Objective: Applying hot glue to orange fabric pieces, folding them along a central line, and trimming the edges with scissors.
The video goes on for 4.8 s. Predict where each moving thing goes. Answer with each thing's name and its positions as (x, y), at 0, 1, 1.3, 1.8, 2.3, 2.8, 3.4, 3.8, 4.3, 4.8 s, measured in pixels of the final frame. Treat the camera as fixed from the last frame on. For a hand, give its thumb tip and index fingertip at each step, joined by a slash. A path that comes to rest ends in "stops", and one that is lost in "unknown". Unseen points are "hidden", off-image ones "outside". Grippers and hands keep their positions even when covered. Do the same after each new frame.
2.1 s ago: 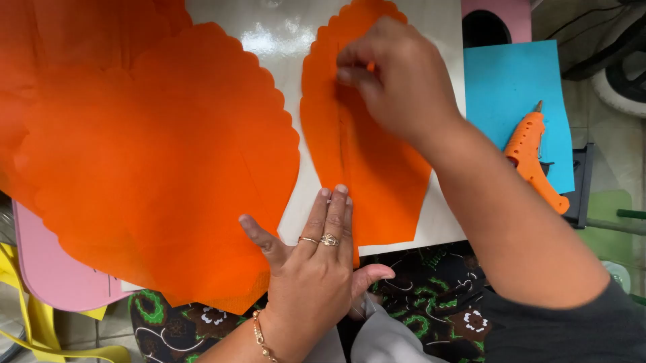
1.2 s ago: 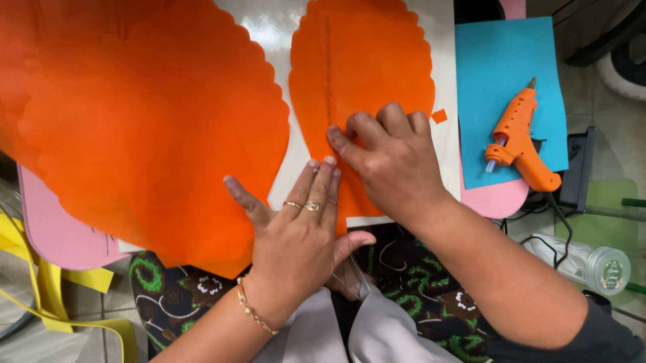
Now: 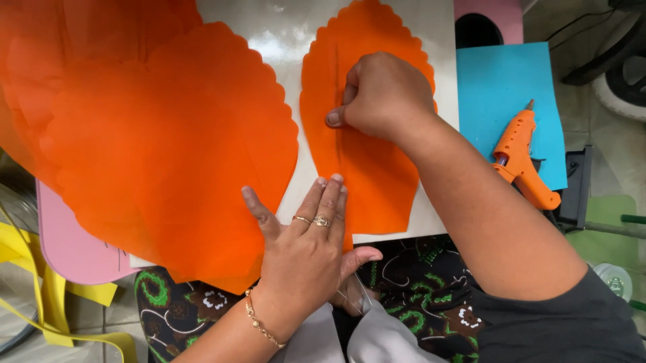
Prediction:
orange hot glue gun: (519, 156) (519, 156) (519, 156) (519, 156) (519, 156) (516, 156) (563, 262) (432, 229) (421, 223) (416, 219)
long narrow orange fabric strip: (340, 166) (340, 166) (352, 244) (388, 176) (347, 109) stops
left hand: (389, 257)/(344, 191) (292, 164)/(341, 162) (299, 170)/(344, 168) (302, 170)/(338, 167) (351, 202)/(327, 168) (340, 183)/(337, 168) (341, 177)/(338, 169) (337, 159)/(337, 159) (337, 154)/(338, 159) (340, 153)/(339, 156)
right hand: (330, 123)/(354, 116) (342, 284)/(356, 242) (362, 302)/(364, 274) (448, 216)/(454, 179) (554, 141)/(564, 124) (516, 191)/(546, 150) (595, 330)/(568, 235) (458, 270)/(444, 225) (444, 262)/(431, 219) (437, 258)/(426, 215)

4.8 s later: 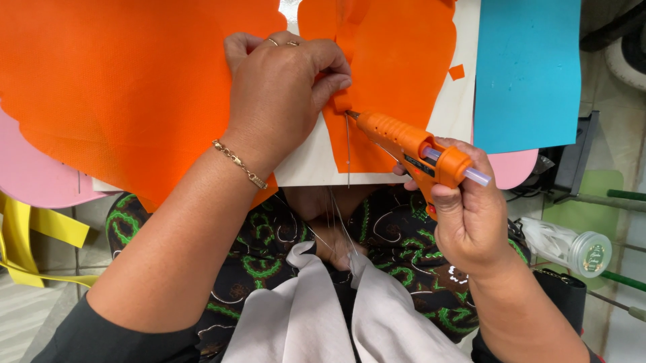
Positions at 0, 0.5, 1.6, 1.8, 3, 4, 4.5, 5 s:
orange hot glue gun: (421, 154) (421, 156) (420, 154) (421, 157) (421, 177) (421, 186) (421, 176) (420, 165)
left hand: (341, 77)/(340, 80) (341, 75)/(340, 79) (343, 70)/(340, 75) (343, 69)/(339, 74) (350, 99)/(338, 76) stops
right hand: (444, 188)/(434, 148) (444, 188)/(434, 148) (444, 189)/(435, 147) (444, 193)/(436, 153) (448, 208)/(438, 169) (448, 218)/(437, 178) (449, 207)/(440, 170) (449, 195)/(441, 161)

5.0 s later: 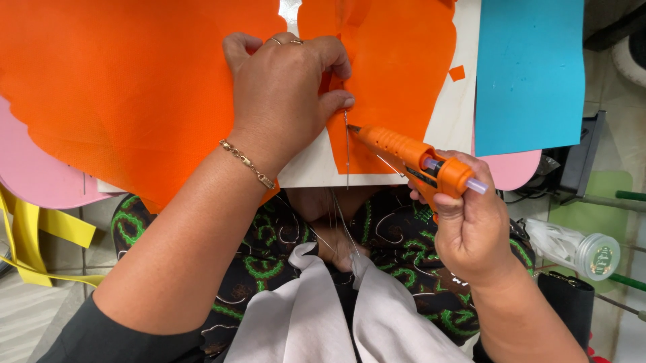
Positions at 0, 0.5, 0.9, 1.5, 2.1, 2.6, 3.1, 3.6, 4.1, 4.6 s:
orange hot glue gun: (420, 165) (419, 153) (421, 168) (423, 182) (420, 192) (421, 199) (420, 203) (424, 199) (424, 203) (423, 188)
right hand: (448, 195)/(441, 161) (449, 184)/(443, 152) (450, 199)/(444, 164) (451, 213)/(447, 179) (449, 223)/(444, 188) (452, 230)/(446, 195) (450, 234)/(447, 197) (455, 230)/(448, 196) (454, 236)/(452, 200) (456, 219)/(452, 186)

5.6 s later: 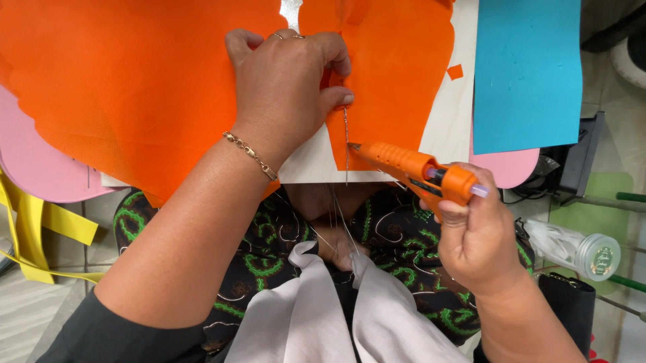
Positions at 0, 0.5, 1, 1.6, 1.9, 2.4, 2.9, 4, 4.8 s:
orange hot glue gun: (422, 174) (546, 160) (548, 101) (527, 112) stops
long narrow orange fabric strip: (349, 25) (349, 25) (349, 25) (349, 25) (362, 40) (389, 96) (366, 149) (354, 198) (340, 168)
left hand: (343, 100)/(339, 78) (341, 73)/(346, 72) (353, 89)/(375, 75) (350, 109)/(370, 74) (296, 119)/(335, 22) (320, 112)/(350, 100) (315, 114)/(345, 108) (314, 109)/(349, 106) (311, 109)/(350, 101)
right hand: (453, 203)/(451, 172) (542, 197)/(586, 186) (538, 130)/(552, 138) (448, 105)/(448, 78) (378, 87)/(397, 51) (387, 146)/(370, 124) (397, 164)/(388, 189) (394, 333)/(374, 326) (339, 207)/(345, 213)

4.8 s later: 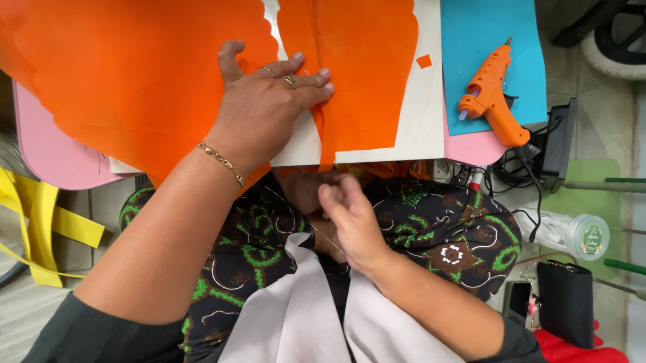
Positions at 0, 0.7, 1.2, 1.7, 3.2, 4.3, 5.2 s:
long narrow orange fabric strip: (328, 159) (356, 162) (341, 166) (337, 168) (335, 176) (337, 157) (337, 157)
left hand: (294, 98)/(329, 90) (295, 98)/(330, 93) (312, 103)/(330, 94) (329, 98)/(328, 95) (352, 149)/(328, 90) (347, 154)/(333, 43) (356, 169)/(334, 130)
right hand: (326, 189)/(333, 195) (377, 202)/(354, 219) (356, 218)/(338, 236) (353, 219)/(336, 234) (357, 227)/(339, 241) (321, 92)/(352, 74) (391, 83)/(365, 78)

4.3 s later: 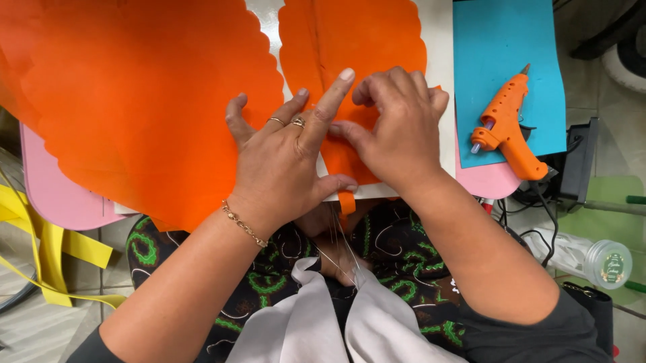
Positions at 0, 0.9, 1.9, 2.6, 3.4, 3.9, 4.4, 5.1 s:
left hand: (356, 190)/(343, 84) (365, 213)/(343, 171) (393, 232)/(389, 216) outside (380, 167)/(341, 105) (370, 166)/(330, 102) (354, 158)/(324, 103) (365, 169)/(330, 106)
right hand: (330, 127)/(362, 110) (403, 123)/(376, 117) (445, 259)/(453, 227) (539, 284)/(512, 224) (481, 233)/(461, 215) (344, 130)/(347, 65) (348, 60)/(349, 27) (300, 99)/(321, 32)

